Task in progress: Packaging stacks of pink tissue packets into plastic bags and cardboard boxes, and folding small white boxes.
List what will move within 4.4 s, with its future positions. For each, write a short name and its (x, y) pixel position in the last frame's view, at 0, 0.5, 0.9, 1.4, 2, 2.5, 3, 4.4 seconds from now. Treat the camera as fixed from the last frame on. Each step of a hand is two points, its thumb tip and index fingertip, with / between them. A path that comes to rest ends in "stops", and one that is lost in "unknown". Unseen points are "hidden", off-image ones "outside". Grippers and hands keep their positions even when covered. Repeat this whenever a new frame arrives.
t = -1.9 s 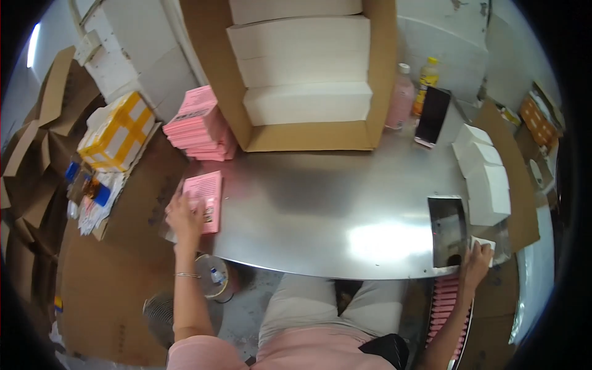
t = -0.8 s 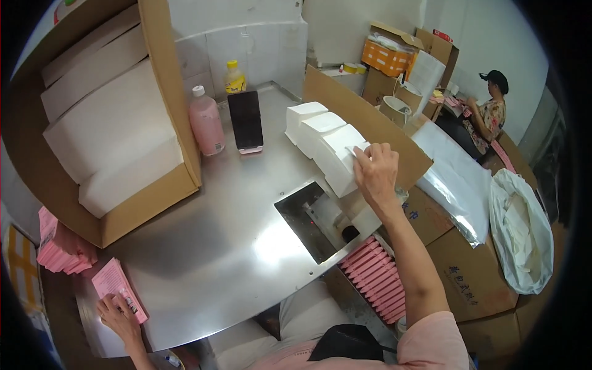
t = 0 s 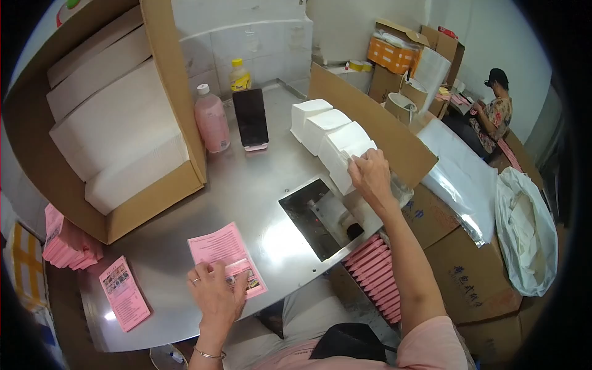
small stack of pink wrappers: (125, 294) (125, 294) (125, 294) (124, 291) (157, 270) stops
pink printed wrapper: (227, 262) (272, 259) (272, 235) (334, 217) hidden hidden hidden hidden
pink printed wrapper: (125, 293) (125, 293) (125, 293) (123, 289) (150, 267) (270, 252) (260, 255) (292, 229)
stack of white tissues: (350, 158) (350, 158) (350, 158) (350, 158) (353, 163) (357, 170) (356, 170) (358, 179)
left hand: (243, 276)/(224, 266) (279, 277)/(268, 260) (282, 273)/(270, 236) (120, 288)/(114, 287) (168, 285)/(165, 280) (279, 284)/(262, 251) (273, 273)/(253, 256) (273, 281)/(256, 246)
right hand: (351, 164)/(353, 160) (358, 171)/(356, 152) (274, 249)/(269, 232) (350, 179)/(355, 169) (354, 169)/(356, 168) (276, 269)/(270, 254) (348, 169)/(353, 158) (291, 231)/(288, 219)

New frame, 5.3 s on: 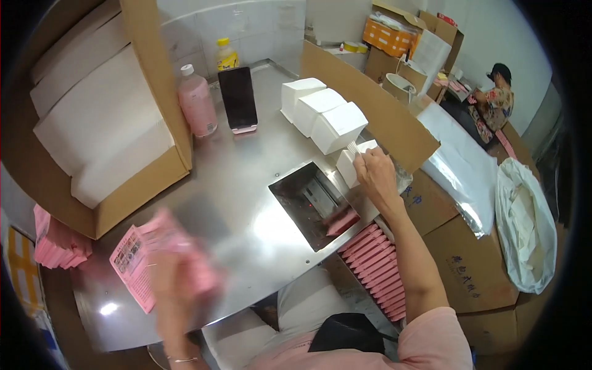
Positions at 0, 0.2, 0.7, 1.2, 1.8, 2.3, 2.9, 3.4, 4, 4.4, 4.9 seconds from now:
pink printed wrapper: (180, 254) (243, 249) (278, 243) (256, 242) (286, 249) (312, 209) (330, 208) hidden hidden hidden hidden
pink printed wrapper: hidden (139, 268) (139, 268) (139, 268) (139, 268) (139, 268) (185, 248) (278, 228) (263, 240) (284, 246) (299, 211)
thin bunch of white tissues: (362, 149) (364, 149) (271, 274) hidden hidden hidden hidden hidden hidden hidden hidden
thin bunch of white tissues: hidden hidden hidden (361, 154) (314, 188) hidden hidden hidden hidden hidden hidden
left hand: (191, 269)/(189, 266) (257, 262)/(250, 261) (280, 277)/(268, 249) (271, 260)/(252, 238) (280, 271)/(271, 246) (251, 284)/(249, 259) (197, 273)/(194, 263) (289, 263)/(260, 226) (280, 259)/(257, 247) (284, 270)/(275, 247) (255, 285)/(248, 249)
right hand: (360, 159)/(364, 165) (363, 159)/(365, 167) (296, 267)/(277, 255) (347, 177)/(354, 162) (326, 219)/(317, 202) (309, 215)/(308, 210) (361, 168)/(359, 159) (279, 257)/(270, 244) (357, 171)/(359, 168) (347, 188)/(340, 170) (296, 215)/(292, 203)

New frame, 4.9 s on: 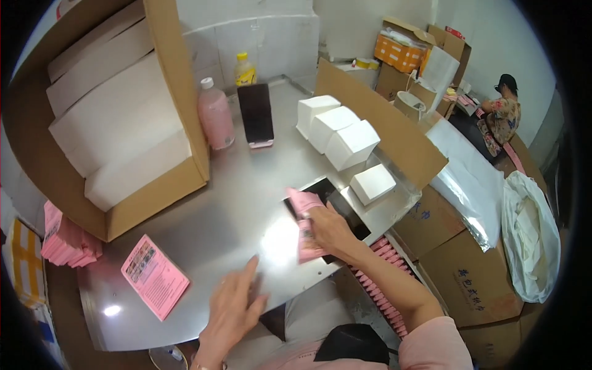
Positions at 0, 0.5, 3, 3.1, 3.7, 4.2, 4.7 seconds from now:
pink printed wrapper: (309, 225) (344, 217) hidden hidden hidden hidden hidden
pink printed wrapper: (155, 276) (152, 273) (298, 228) (295, 227) (315, 228) (339, 220) hidden
pink printed wrapper: hidden hidden (153, 281) (153, 281) (153, 281) (161, 271) (285, 248)
left hand: (264, 295)/(259, 260) (147, 290)/(144, 281) (290, 289)/(283, 252) (292, 286)/(286, 253) (217, 280)/(208, 266) (163, 279)/(161, 279) (293, 285)/(276, 251)
right hand: (306, 228)/(302, 216) (363, 188)/(368, 187) (299, 232)/(295, 219) (298, 232)/(295, 220) (329, 225)/(331, 221) (363, 190)/(366, 188) (288, 266)/(280, 249)

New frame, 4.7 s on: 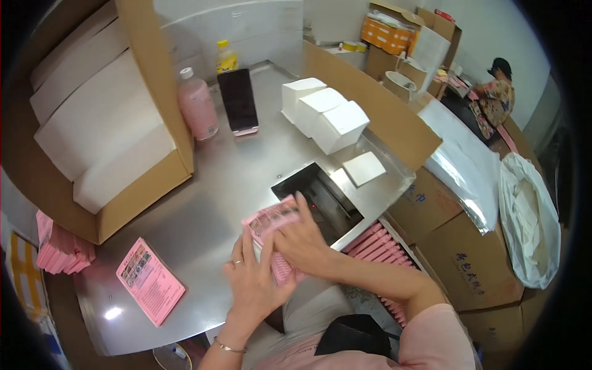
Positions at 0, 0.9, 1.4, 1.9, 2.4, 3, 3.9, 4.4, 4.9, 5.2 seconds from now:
pink printed wrapper: (278, 238) (268, 247) (270, 249) (291, 248) (287, 248) (284, 246) (300, 215) (334, 206) hidden hidden
pink printed wrapper: (150, 279) (150, 279) (150, 279) (150, 279) (150, 279) (150, 279) (150, 279) (152, 275) (149, 280) (252, 245)
stack of white tissues: (364, 168) (366, 103) (344, 116) hidden hidden hidden hidden hidden hidden hidden
stack of white tissues: (341, 127) (341, 127) (341, 127) (341, 127) (341, 127) (341, 127) (341, 127) (330, 132) (350, 151) (352, 151)
thin bunch of white tissues: hidden hidden hidden (321, 152) (349, 121) (347, 117) hidden hidden hidden hidden
left hand: (289, 275)/(269, 241) (285, 263)/(262, 253) (281, 262)/(262, 255) (288, 273)/(282, 251) (286, 274)/(276, 248) (284, 273)/(273, 248) (264, 287)/(259, 263) (152, 295)/(142, 284) (154, 294)/(150, 291) (250, 270)/(249, 260)
right hand: (283, 256)/(274, 239) (362, 121)/(362, 112) (337, 131)/(340, 124) (336, 169)/(325, 153) (350, 132)/(347, 116) (345, 131)/(342, 121) (311, 212)/(305, 202) (338, 122)/(336, 117) (347, 164)/(357, 145) (355, 148)/(361, 148)

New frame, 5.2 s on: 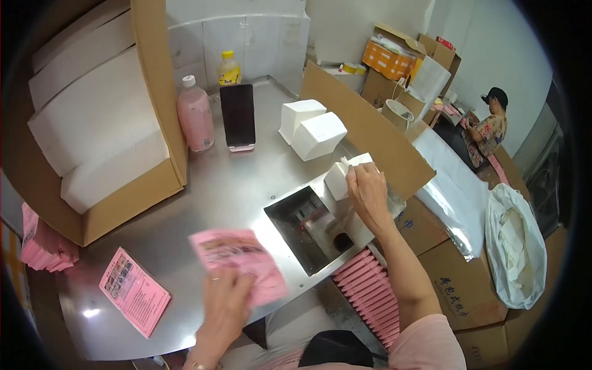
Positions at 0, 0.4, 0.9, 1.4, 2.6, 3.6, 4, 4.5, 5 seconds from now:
pink printed wrapper: (240, 265) (248, 266) (248, 267) (269, 270) (272, 268) (294, 237) (324, 230) hidden hidden
pink printed wrapper: (135, 291) (135, 291) (135, 291) (135, 291) (135, 291) (135, 291) (133, 290) (256, 269) (267, 266)
left hand: (237, 289)/(236, 279) (252, 280)/(247, 277) (251, 279)/(247, 278) (268, 283)/(264, 278) (282, 285)/(263, 270) (262, 307)/(258, 287) (131, 304)/(126, 293) (246, 285)/(249, 276) (271, 298)/(252, 262)
right hand: (350, 173)/(355, 173) (349, 175)/(353, 172) (348, 175)/(351, 173) (347, 189)/(344, 170) (346, 182)/(349, 173) (300, 235)/(306, 237) (346, 182)/(349, 178) (351, 182)/(350, 174) (277, 285)/(262, 271)

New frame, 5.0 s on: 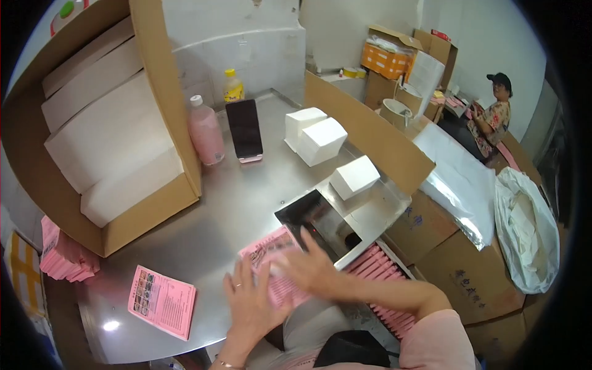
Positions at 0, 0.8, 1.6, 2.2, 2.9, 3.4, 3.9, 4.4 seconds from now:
pink printed wrapper: (278, 265) (275, 265) (275, 265) (255, 265) (263, 263) (267, 267) (266, 267) (307, 238)
thin bunch of white tissues: hidden hidden hidden hidden (351, 170) (351, 168) (273, 294) hidden
left hand: (283, 297)/(264, 262) (283, 294)/(264, 269) (284, 294)/(266, 269) (285, 289)/(257, 256) (283, 286)/(256, 269) (277, 281)/(262, 273) (274, 302)/(261, 269) (236, 313)/(240, 302)
right hand: (288, 284)/(273, 270) (352, 187)/(349, 173) (355, 184)/(351, 170) (278, 267)/(270, 258) (345, 185)/(349, 179) (346, 182)/(347, 178) (293, 289)/(278, 281) (318, 233)/(318, 228)

